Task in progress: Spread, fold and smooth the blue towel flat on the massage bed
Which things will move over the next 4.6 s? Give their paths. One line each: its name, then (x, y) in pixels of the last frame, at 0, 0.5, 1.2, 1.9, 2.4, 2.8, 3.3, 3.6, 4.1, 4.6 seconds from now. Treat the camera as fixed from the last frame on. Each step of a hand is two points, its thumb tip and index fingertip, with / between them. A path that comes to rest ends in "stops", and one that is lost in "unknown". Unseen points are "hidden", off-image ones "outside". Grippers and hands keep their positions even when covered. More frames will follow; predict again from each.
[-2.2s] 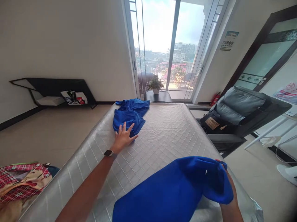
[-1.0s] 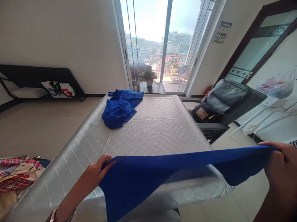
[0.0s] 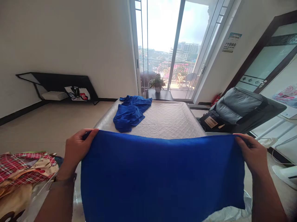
blue towel with white tag: (162, 177) (154, 157) (151, 155) (154, 154) (151, 155) stops
left hand: (89, 130)/(89, 132) (117, 133)/(114, 135) (154, 138)/(156, 134) (119, 138)/(117, 132) (119, 137)/(118, 134) (154, 138)/(155, 133) (139, 139)/(139, 133) (119, 139)/(118, 133) (115, 136)/(113, 133) (154, 153)/(157, 145)
right hand: (244, 138)/(241, 134) (192, 134)/(193, 134) (153, 140)/(153, 135) (189, 139)/(191, 134) (188, 138)/(190, 133) (154, 140)/(153, 134) (167, 138)/(167, 132) (186, 139)/(187, 133) (190, 138)/(189, 133) (153, 151)/(154, 143)

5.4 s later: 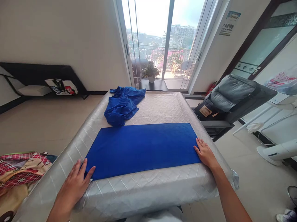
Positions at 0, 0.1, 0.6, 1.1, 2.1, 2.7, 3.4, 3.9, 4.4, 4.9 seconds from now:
left hand: (92, 170)/(85, 160) (87, 172)/(81, 164) (98, 175)/(88, 166) (87, 180)/(78, 172) (98, 176)/(101, 163) (91, 176)/(91, 160) (150, 129)/(151, 125) (121, 133)/(119, 127) unknown
right hand: (196, 147)/(196, 139) (196, 147)/(196, 140) (160, 162)/(162, 150) (201, 156)/(201, 148) (198, 152)/(201, 145) (198, 150)/(199, 143) (150, 132)/(150, 126) (180, 128)/(181, 123) (184, 127)/(186, 123) (173, 128)/(173, 123)

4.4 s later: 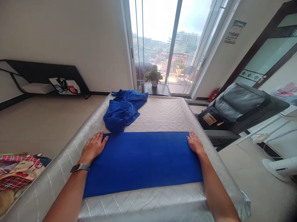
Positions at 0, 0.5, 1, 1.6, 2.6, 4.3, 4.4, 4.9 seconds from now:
right hand: (188, 137)/(190, 132) (176, 138)/(175, 132) (151, 144)/(152, 135) (182, 138)/(184, 132) (181, 138)/(181, 132) (181, 159)/(179, 149) (161, 165)/(161, 152) (155, 170)/(159, 155)

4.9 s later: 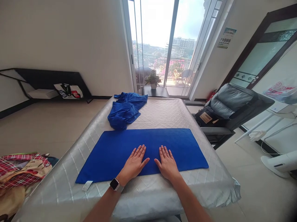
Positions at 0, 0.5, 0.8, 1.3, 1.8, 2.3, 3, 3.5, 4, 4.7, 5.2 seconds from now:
left hand: (147, 160)/(146, 147) (102, 172)/(100, 159) (100, 169)/(93, 160) (102, 165)/(92, 156) (152, 148)/(150, 139) (140, 145)/(138, 136) (105, 148)/(100, 141) (127, 140)/(126, 134) (153, 138)/(151, 132) (124, 136)/(122, 131) (111, 135)/(106, 131)
right hand: (155, 159)/(159, 148) (192, 158)/(198, 151) (194, 157)/(200, 151) (194, 156)/(199, 150) (150, 146)/(151, 137) (154, 145)/(157, 136) (189, 144)/(191, 138) (175, 139)/(174, 134) (152, 137)/(152, 131) (179, 133)/(181, 128) (183, 133)/(186, 129)

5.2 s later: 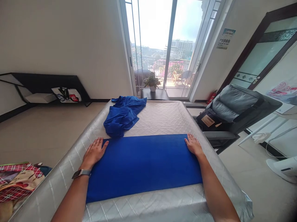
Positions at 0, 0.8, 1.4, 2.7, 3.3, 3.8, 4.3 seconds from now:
left hand: (107, 143)/(102, 138) (143, 146)/(144, 140) (152, 143)/(151, 137) (102, 143)/(101, 136) (152, 144)/(151, 138) (144, 145)/(143, 138) (104, 145)/(102, 140)
right hand: (186, 139)/(188, 134) (159, 144)/(157, 138) (150, 145)/(151, 138) (187, 139)/(190, 134) (149, 146)/(149, 137) (158, 143)/(161, 135) (187, 139)/(189, 134)

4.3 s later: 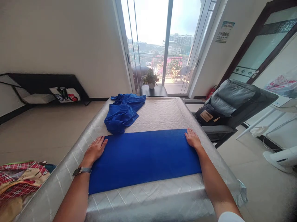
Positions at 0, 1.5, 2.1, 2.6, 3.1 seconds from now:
left hand: (106, 142)/(104, 137) (151, 139)/(149, 134) (134, 140)/(133, 134) (109, 140)/(104, 136) (102, 139)/(96, 137)
right hand: (186, 134)/(188, 129) (149, 141)/(149, 134) (168, 137)/(169, 131) (185, 134)/(188, 129) (187, 133)/(189, 129)

